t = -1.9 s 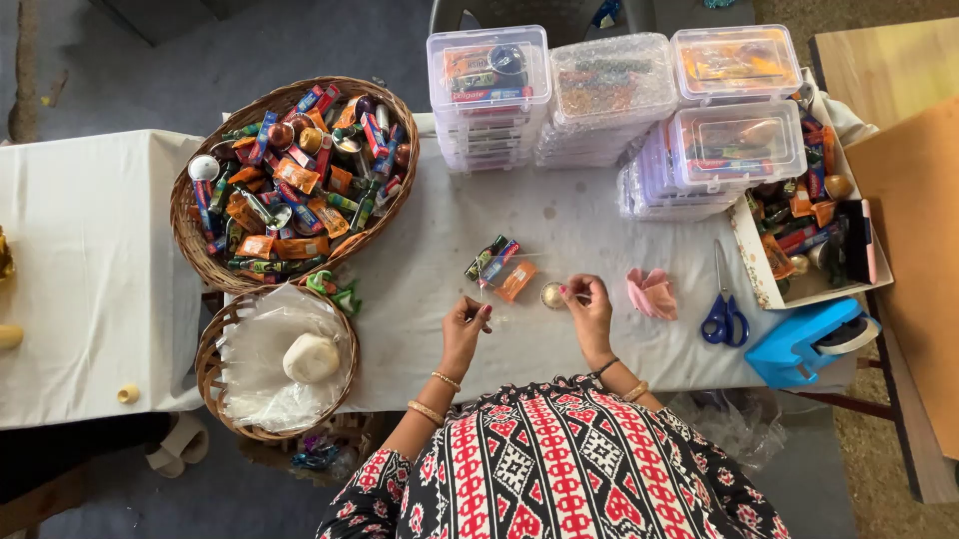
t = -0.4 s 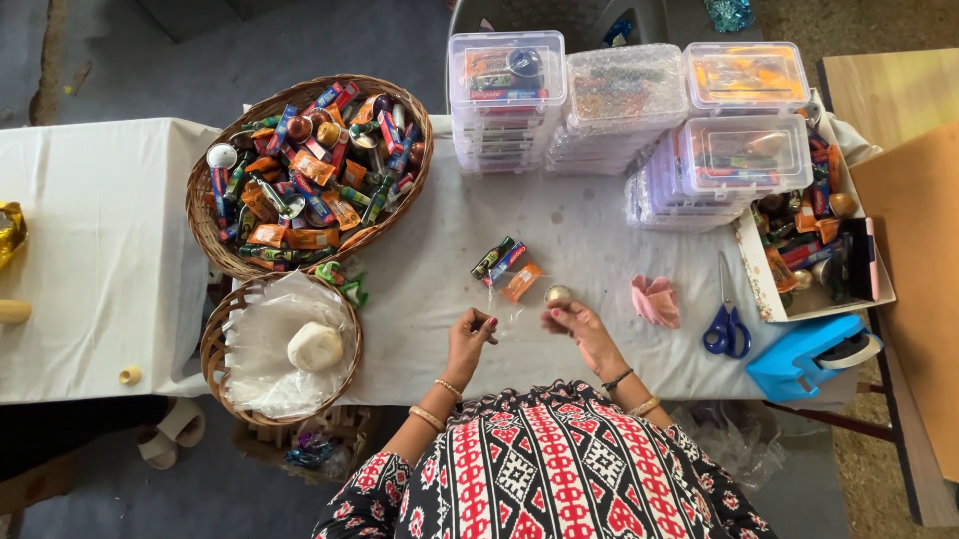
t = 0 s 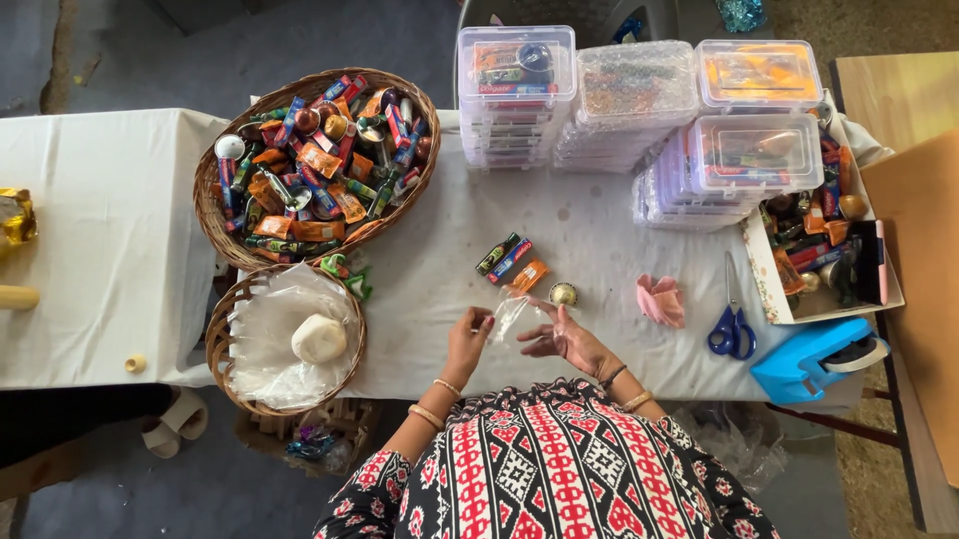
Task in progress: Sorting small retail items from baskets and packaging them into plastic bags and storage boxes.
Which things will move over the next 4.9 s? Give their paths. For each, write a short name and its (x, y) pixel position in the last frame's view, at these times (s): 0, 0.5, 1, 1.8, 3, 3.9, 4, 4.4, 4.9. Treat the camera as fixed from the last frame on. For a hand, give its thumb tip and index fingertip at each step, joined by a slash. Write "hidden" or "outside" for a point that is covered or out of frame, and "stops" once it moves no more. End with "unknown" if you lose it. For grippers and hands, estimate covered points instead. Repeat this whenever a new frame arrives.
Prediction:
small clear plastic bag: (512, 316) (511, 323) (495, 306) (495, 306) (491, 306) (491, 299) stops
blue and red mini toothpaste tube: (509, 260) (509, 260) (503, 269) (536, 299) (494, 316) stops
black and green mini tube: (498, 253) (498, 253) (498, 253) (498, 253) (498, 253) (498, 253) (487, 257) (522, 248) (534, 308)
left hand: (493, 319)/(489, 314) (507, 355)/(517, 298) (479, 346)/(464, 288) (489, 330)/(473, 273) (466, 297)/(462, 293) (461, 297)/(451, 282) (464, 312)/(462, 292) (468, 320)/(462, 290) (468, 320)/(461, 291)
right hand: (566, 305)/(528, 302) (529, 321)/(507, 329) (518, 269)/(513, 250) (556, 307)/(552, 288) (510, 321)/(497, 303) (540, 264)/(532, 252) (525, 260)/(508, 241) (540, 263)/(540, 248) (554, 318)/(551, 300)

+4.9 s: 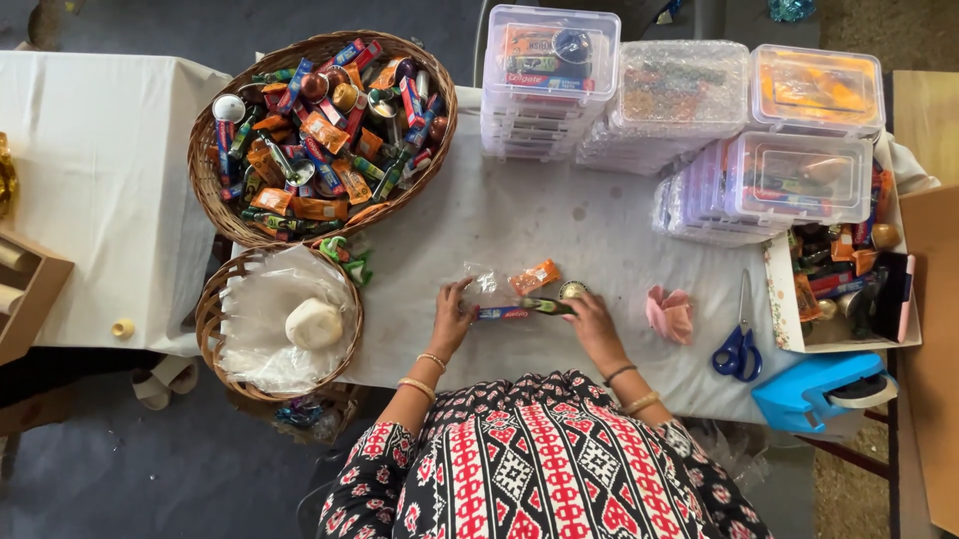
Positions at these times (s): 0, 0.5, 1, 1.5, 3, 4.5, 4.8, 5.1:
black and green mini tube: (547, 307) (498, 298) stops
orange sachet: (535, 277) (535, 277) (534, 279) (572, 280) (484, 275) stops
small round gold jar: (574, 293) (574, 293) (574, 293) hidden (579, 292) (526, 286) (520, 286) (507, 282)
right hand: (565, 317)/(564, 298) (522, 306)/(515, 289) (556, 279)/(550, 257) (590, 286)/(586, 274) (569, 282)/(571, 275) (538, 288)/(536, 277) (527, 298)/(535, 274) (525, 290)/(526, 277)

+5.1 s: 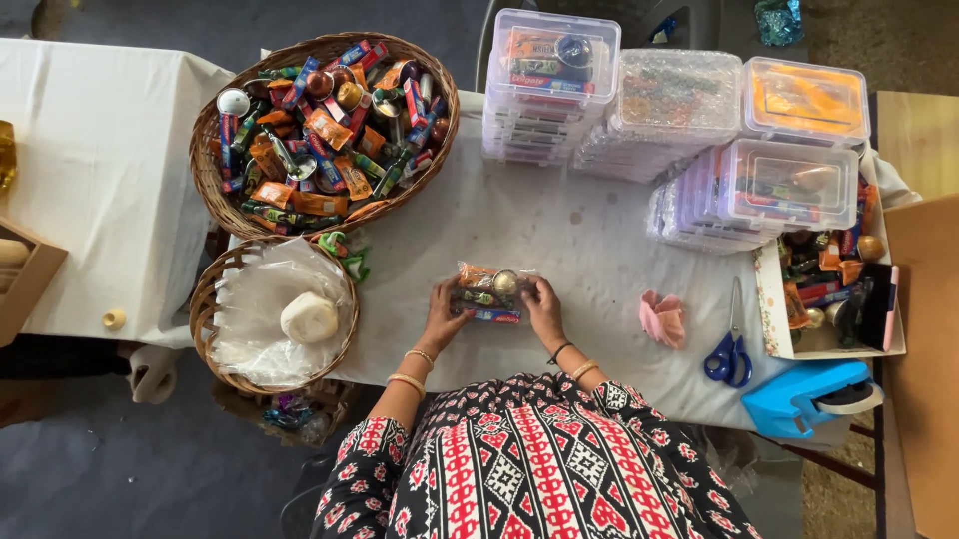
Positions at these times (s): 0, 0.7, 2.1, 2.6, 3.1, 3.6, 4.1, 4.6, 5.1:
small clear plastic bag: (494, 292) (501, 287) (517, 292) (534, 294) stops
left hand: (474, 313)/(460, 275) (497, 315)/(495, 279) (524, 317)/(526, 280) (545, 349)/(570, 322) (540, 351)/(562, 328) (537, 366)/(558, 334) (532, 364)/(554, 328) (547, 374)/(561, 335) (544, 373)/(558, 335)
right hand: (522, 291)/(524, 278) (518, 281)/(532, 273) (585, 381)/(593, 375) (621, 382)/(621, 377) (954, 392)/(953, 387) outside outside outside (955, 435)/(943, 423)

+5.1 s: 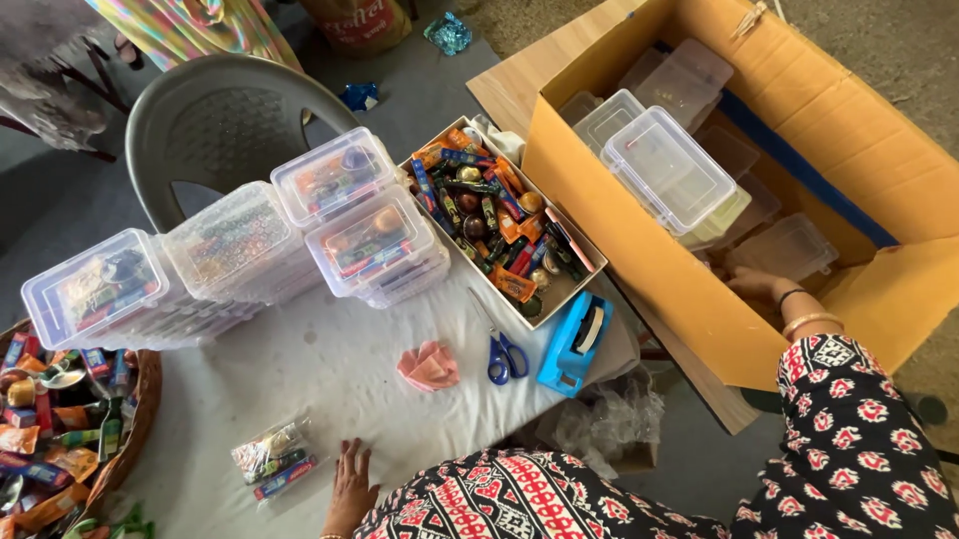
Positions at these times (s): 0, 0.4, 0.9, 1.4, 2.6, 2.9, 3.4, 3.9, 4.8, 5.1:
clear plastic box with hinged lid: (668, 169) (668, 169) (668, 169) (668, 169) (807, 192) (852, 163) (466, 372) (382, 413) (354, 408) (350, 428)
pink cloth: (429, 365) (429, 365) (429, 365) (429, 365) (429, 365) (429, 365) (429, 365) (451, 348) (295, 439) (329, 385)
left hand: (379, 486)/(370, 443) (378, 489)/(368, 446) (376, 485)/(367, 443) (377, 478)/(368, 438) (383, 476)/(375, 432) (380, 472)/(375, 429) (395, 432)/(390, 414) (342, 439)/(327, 404) (325, 432)/(308, 400) (337, 439)/(317, 404)
right hand: (714, 294)/(712, 285) (714, 282)/(718, 264) (713, 271)/(714, 269) (743, 220)/(757, 196) (819, 204)/(868, 178) (871, 207)/(928, 182) (517, 373)/(519, 339) (445, 366)/(434, 346) (304, 496)/(288, 442) (335, 411)/(329, 380)

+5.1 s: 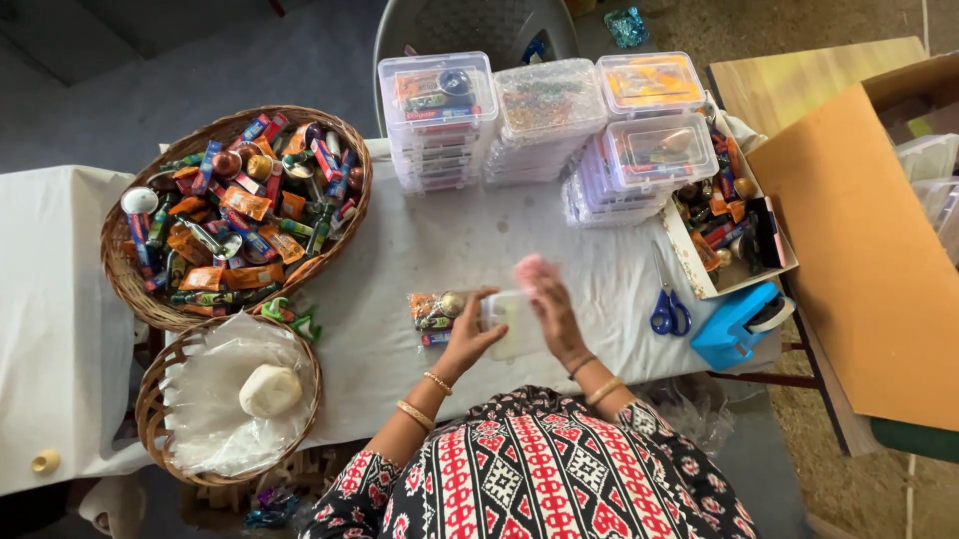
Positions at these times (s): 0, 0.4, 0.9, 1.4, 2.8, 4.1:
clear plastic box with hinged lid: (517, 322) (525, 325) (527, 285) (528, 280) (545, 304) (527, 338)
pink cloth: (535, 273) (550, 291) (520, 298) (538, 303) (554, 305) (558, 279)
left hand: (506, 326)/(493, 290) (507, 328)/(497, 294) (493, 301)/(479, 284) (507, 310)/(483, 286) (537, 345)/(528, 302) (487, 300)/(507, 309)
right hand: (535, 296)/(533, 269) (559, 282)/(554, 283) (527, 326)/(512, 303) (566, 298)/(557, 285) (573, 307)/(553, 293) (543, 298)/(545, 269)

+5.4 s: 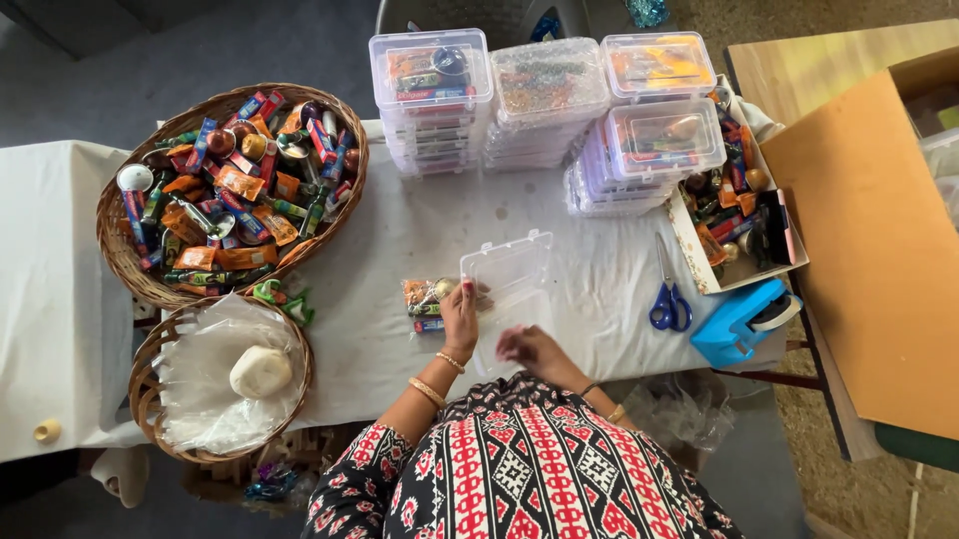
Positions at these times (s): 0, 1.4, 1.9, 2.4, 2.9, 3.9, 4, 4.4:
small clear plastic bag: (430, 304) (435, 314) (486, 279) (580, 267) (478, 290) stops
blue and red mini toothpaste tube: (430, 325) (430, 325) (482, 294) (573, 275) (482, 300) (485, 290) stops
black and green mini tube: (427, 310) (427, 310) (482, 283) (574, 265) (469, 295) hidden hidden hidden
orange sachet: (418, 290) (418, 290) (483, 258) (581, 241) (461, 272) (450, 269) stops
small round gold jar: (445, 289) (445, 289) (498, 281) (592, 274) (486, 290) (477, 272) stops
clear plastic box with hinged lid: (511, 304) (387, 376) (405, 322) (473, 260) (472, 269) (471, 261) stops
pink cloth: (512, 343) (614, 287) stops
left hand: (472, 281)/(486, 292) (349, 373)/(342, 363) (365, 318)/(360, 311) (441, 257)/(415, 235) (441, 312)/(432, 285) (470, 312)/(469, 288) (471, 311)/(471, 284) (472, 308)/(479, 275)
right hand: (506, 357)/(503, 351) (456, 294)/(464, 283) (529, 278)/(532, 279) (628, 281)/(628, 280) (511, 268)/(512, 269) (510, 273)/(516, 257) (511, 273)/(517, 258) (502, 280)/(490, 256)

